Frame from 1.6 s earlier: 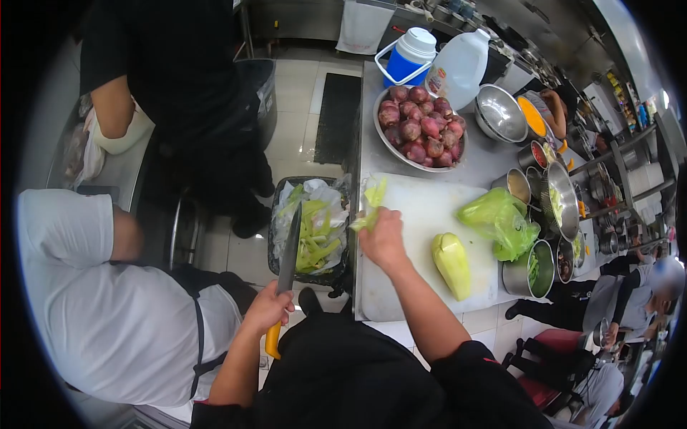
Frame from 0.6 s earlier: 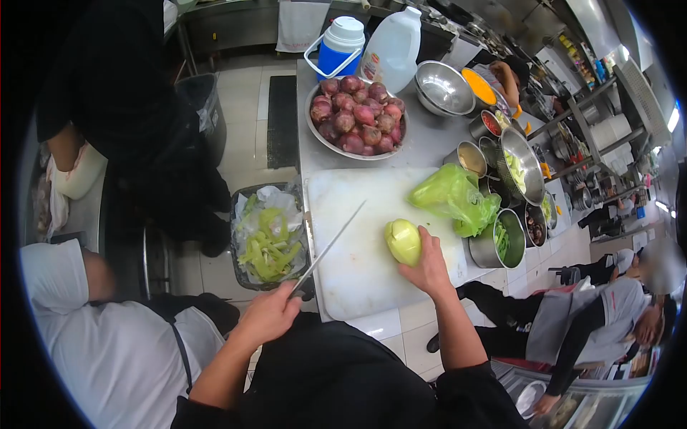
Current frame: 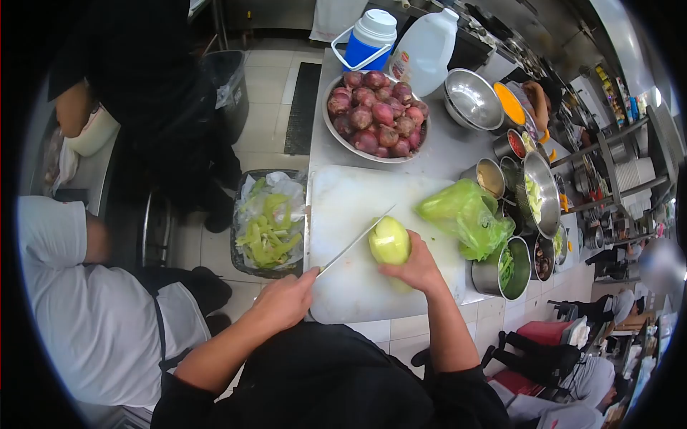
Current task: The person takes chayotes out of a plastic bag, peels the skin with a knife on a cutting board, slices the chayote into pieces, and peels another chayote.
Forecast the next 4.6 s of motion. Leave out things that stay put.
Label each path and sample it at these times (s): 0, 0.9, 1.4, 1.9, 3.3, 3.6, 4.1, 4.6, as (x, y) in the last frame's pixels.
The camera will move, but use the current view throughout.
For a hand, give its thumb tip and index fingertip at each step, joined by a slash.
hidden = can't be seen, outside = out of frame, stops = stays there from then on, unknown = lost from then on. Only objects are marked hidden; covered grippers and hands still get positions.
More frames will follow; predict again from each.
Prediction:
yellow-handled knife: (336, 260) (328, 277) (343, 250) (335, 265) (334, 250) (349, 252) (336, 261) (337, 252)
peeled chayote: (389, 242) (370, 256) (368, 256) (370, 255) (364, 265) (375, 260) (376, 256) (360, 274)
left hand: (307, 291)/(314, 269) (304, 313)/(303, 283) (325, 274)/(322, 255) (308, 289)/(303, 266) (315, 282)/(308, 261) (325, 285)/(322, 260) (305, 290)/(304, 264) (308, 288)/(308, 269)
right hand: (382, 269)/(406, 232) (361, 281)/(389, 236) (365, 283)/(383, 233) (367, 282)/(394, 239) (365, 288)/(387, 254) (373, 280)/(395, 246) (367, 274)/(393, 244) (364, 295)/(385, 266)

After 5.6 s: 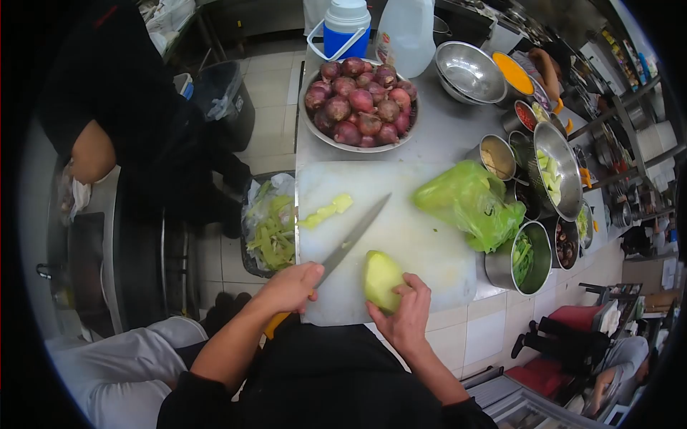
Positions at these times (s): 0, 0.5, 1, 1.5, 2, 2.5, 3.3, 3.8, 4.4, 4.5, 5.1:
yellow-handled knife: (339, 253) (275, 253) (329, 274) (331, 242) (324, 262) (322, 262) (320, 274) (345, 252) (304, 260) (310, 267) (307, 276)
peeled chayote: (383, 281) (384, 261) (376, 260) (368, 263) (368, 264) (372, 259) (374, 262) (372, 259) (367, 254) (373, 248) (384, 244)
left hand: (320, 267)/(319, 277) (267, 279)/(269, 277) (305, 306)/(305, 283) (313, 264)/(314, 259) (296, 281)/(299, 275) (303, 277)/(302, 287) (296, 301)/(300, 290) (319, 281)/(318, 280) (290, 286)/(285, 286) (295, 291)/(294, 291) (290, 294)/(294, 302)
right hand: (374, 303)/(397, 286) (379, 282)/(396, 246) (375, 278)/(388, 240) (375, 280)/(381, 240) (376, 280)/(380, 242) (373, 280)/(380, 243) (358, 278)/(396, 237) (356, 279)/(393, 237) (369, 276)/(377, 222) (372, 271)/(383, 219) (378, 267)/(397, 220)

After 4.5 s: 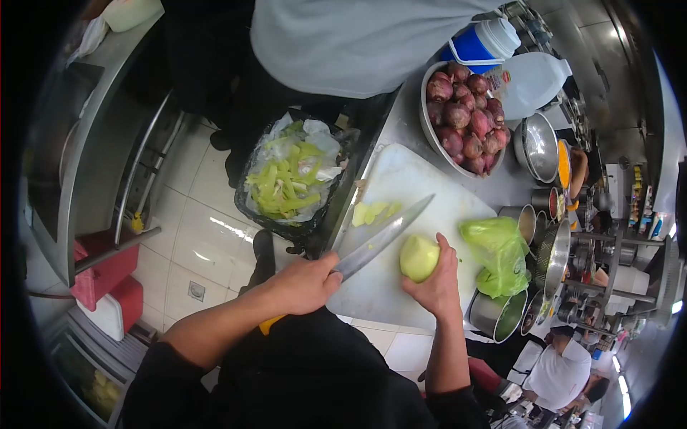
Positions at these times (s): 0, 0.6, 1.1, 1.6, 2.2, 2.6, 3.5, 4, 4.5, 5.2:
yellow-handled knife: (363, 254) (362, 265) (394, 251) (385, 240) (365, 225) (369, 254) (396, 241) (358, 237) (354, 257) (371, 254)
peeled chayote: (420, 257) (427, 256) (427, 255) (416, 248) (411, 243) (414, 246) (416, 247) (407, 249) (399, 262) (401, 264)
left hand: (338, 275)/(328, 270) (340, 280)/(331, 286) (383, 262)/(372, 269) (372, 254)/(358, 259) (342, 253)/(327, 254) (335, 285)/(325, 277) (364, 265)/(355, 257) (329, 267)/(318, 259) (323, 284)/(311, 278) (355, 273)/(342, 270)
right hand: (409, 278)/(442, 236) (413, 275)/(448, 241) (411, 275)/(446, 244) (402, 268)/(437, 235) (394, 262)/(431, 227) (395, 264)/(438, 233) (395, 264)/(435, 232) (400, 275)/(429, 227) (382, 288)/(427, 248) (392, 285)/(426, 257)

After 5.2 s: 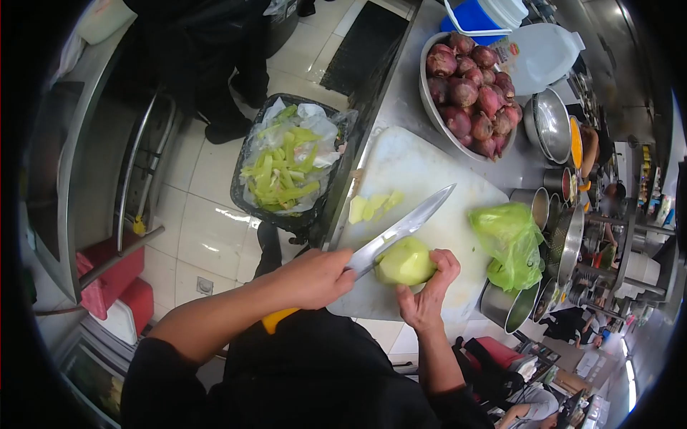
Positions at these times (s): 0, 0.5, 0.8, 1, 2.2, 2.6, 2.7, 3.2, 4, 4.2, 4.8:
yellow-handled knife: (371, 253) (361, 259) (352, 280) (368, 274) (346, 236) (332, 193) (344, 193) (340, 217) (334, 253) (300, 254) (323, 259)
peeled chayote: (405, 263) (407, 262) (408, 262) (408, 263) (409, 267) (451, 306) (451, 306) (451, 306) (413, 266) (414, 266) (413, 273)
left hand: (353, 275)/(340, 272) (318, 289)/(306, 281) (304, 313)/(294, 306) (319, 311)/(316, 300) (305, 264)/(297, 255) (280, 240)/(279, 213) (280, 253)/(276, 221) unknown
right hand: (396, 284)/(432, 253) (400, 283)/(433, 252) (400, 284)/(434, 253) (400, 284)/(434, 253) (390, 283)/(432, 254) (371, 270)/(406, 233) (350, 270)/(382, 226) unknown

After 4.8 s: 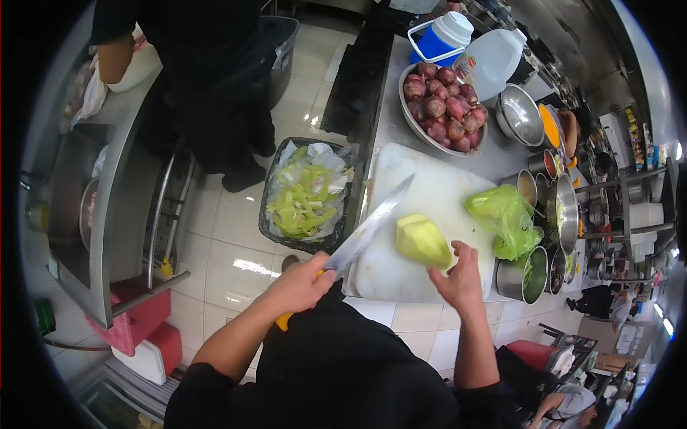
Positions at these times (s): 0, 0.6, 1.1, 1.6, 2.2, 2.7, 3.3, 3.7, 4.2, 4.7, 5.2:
yellow-handled knife: (352, 247) (385, 254) (387, 282) (398, 288) (436, 269) (420, 262) (421, 258) (417, 239) (376, 226) (330, 236) (339, 205)
peeled chayote: (423, 241) (423, 243) (435, 260) (444, 264) (450, 266) (439, 262) (436, 228) (436, 228) (436, 228) (418, 212) (408, 212)
peeled chayote half: hidden hidden hidden hidden hidden hidden (439, 274) (451, 283) (473, 257) stops
left hand: (333, 274)/(327, 271) (347, 278)/(344, 271) (347, 308)/(350, 296) (362, 323)/(359, 312) (407, 293)/(402, 287) (399, 275)/(394, 272) (397, 280)/(385, 267) (393, 265)/(378, 249) (343, 259)/(333, 246) (291, 256)/(278, 249) (303, 209)/(287, 200)
right hand: (434, 267)/(453, 240) (427, 264)/(450, 239) (425, 285)/(446, 263) (430, 286)/(450, 266) (433, 290)/(452, 273) (452, 212)/(451, 225) (459, 206)/(458, 212) (426, 301)/(455, 265) (436, 246)/(459, 216) (409, 237)/(430, 207) (422, 231)/(423, 194)

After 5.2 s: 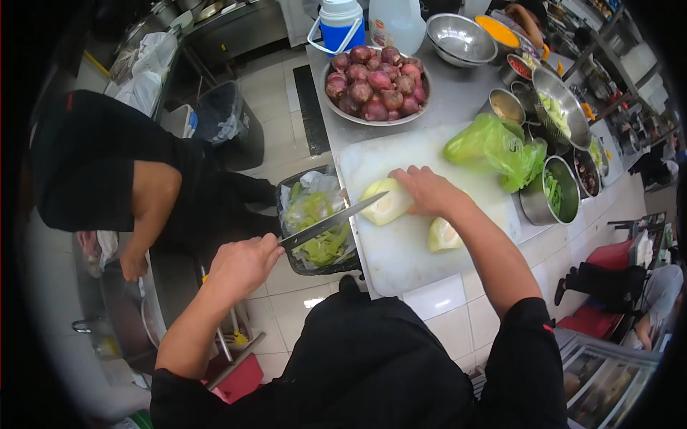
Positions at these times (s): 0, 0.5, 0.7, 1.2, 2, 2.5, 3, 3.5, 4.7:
yellow-handled knife: (309, 233) (319, 225) (313, 229) (321, 251) (311, 239) (321, 249) (320, 250) (326, 261) (349, 262)
peeled chayote: (385, 202) (384, 201) (380, 205) (383, 209) (370, 213) (384, 194) (382, 200) (382, 201) (388, 201)
left hand: (280, 251)/(266, 250) (287, 240)/(270, 240) (287, 245)/(269, 246) (296, 269)/(279, 274) (269, 263)/(260, 265) (297, 271)/(291, 277) (302, 268)/(295, 277) (309, 280)/(303, 293) (334, 285)/(322, 288)
right hand: (412, 210)/(395, 176) (412, 203)/(391, 174) (412, 199)/(393, 178) (411, 202)/(402, 187) (385, 224)/(380, 185) (395, 215)/(397, 166) (400, 220)/(395, 167) (396, 223)/(401, 171) (401, 217)/(413, 180)

